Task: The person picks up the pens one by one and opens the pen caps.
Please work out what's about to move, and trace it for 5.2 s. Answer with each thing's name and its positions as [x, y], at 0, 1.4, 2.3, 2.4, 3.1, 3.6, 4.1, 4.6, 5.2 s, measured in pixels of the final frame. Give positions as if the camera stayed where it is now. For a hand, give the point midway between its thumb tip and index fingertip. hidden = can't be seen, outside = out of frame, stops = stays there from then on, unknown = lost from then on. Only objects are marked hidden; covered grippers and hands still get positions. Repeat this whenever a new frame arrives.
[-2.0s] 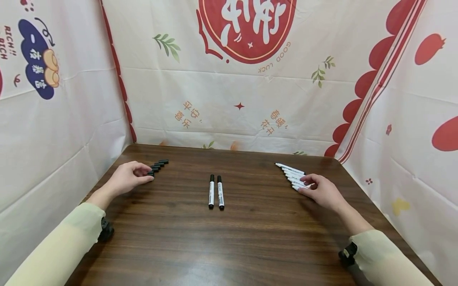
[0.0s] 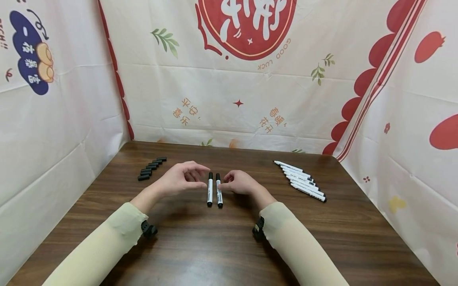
white marker pen: [219, 193] [250, 185] [241, 186] [241, 184] [240, 183] [252, 177] [251, 179] [255, 182] [267, 184]
black pen cap: [218, 176] [235, 179] [221, 184] [220, 182] [219, 182] [203, 170] [201, 170] [197, 172] [180, 169]
left hand: [215, 179] [223, 189] [233, 186] [232, 184] [232, 183] [220, 172] [215, 171] [209, 171] [192, 170]
right hand: [229, 184] [254, 185] [242, 185] [242, 184] [240, 182] [255, 176] [256, 179] [259, 183] [272, 185]

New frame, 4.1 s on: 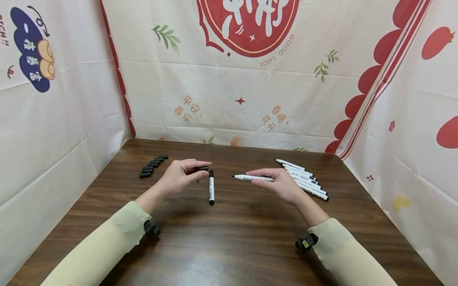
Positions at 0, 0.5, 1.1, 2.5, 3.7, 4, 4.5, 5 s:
white marker pen: [253, 178] [256, 180] [268, 182] [294, 194] [307, 193] [308, 192] [309, 193] [311, 194]
black pen cap: [202, 168] [199, 170] [182, 167] [147, 179] [144, 180] [144, 179] hidden hidden
left hand: [216, 169] [211, 170] [193, 168] [154, 180] [150, 178] [150, 177] [167, 171] [196, 180]
right hand: [257, 178] [261, 181] [273, 184] [304, 197] [320, 195] [320, 194] [298, 184] [258, 183]

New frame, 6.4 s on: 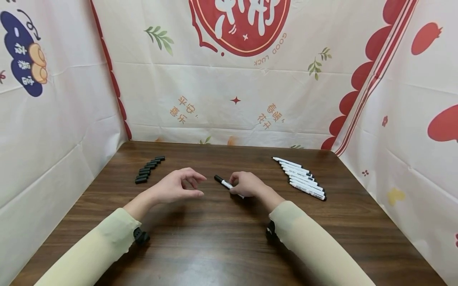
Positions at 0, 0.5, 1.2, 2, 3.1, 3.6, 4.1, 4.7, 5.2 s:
white marker pen: [231, 188] [241, 188] [242, 187] [238, 181] [239, 177] [249, 176] [251, 179] [258, 180] [265, 176]
black pen cap: [218, 179] [224, 185] [219, 187] [216, 179] [210, 170] [197, 167] [194, 169] [184, 167] [169, 167]
left hand: [211, 187] [219, 188] [233, 188] [231, 182] [222, 172] [211, 169] [207, 170] [196, 167] [179, 169]
right hand: [238, 188] [248, 190] [245, 187] [238, 180] [248, 178] [255, 177] [257, 181] [265, 181] [272, 178]

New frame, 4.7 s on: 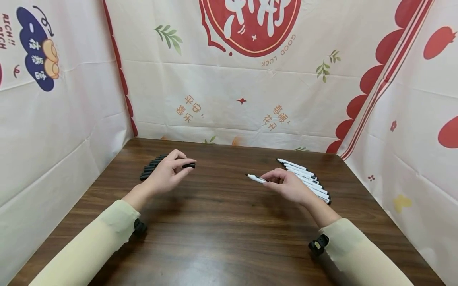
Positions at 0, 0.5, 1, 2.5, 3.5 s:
white marker pen: [263, 181] [270, 177] [270, 175] [272, 177] [273, 177]
black pen cap: [189, 165] [174, 165] [169, 166] stops
left hand: [201, 166] [184, 167] [177, 167] stops
right hand: [270, 182] [277, 179] stops

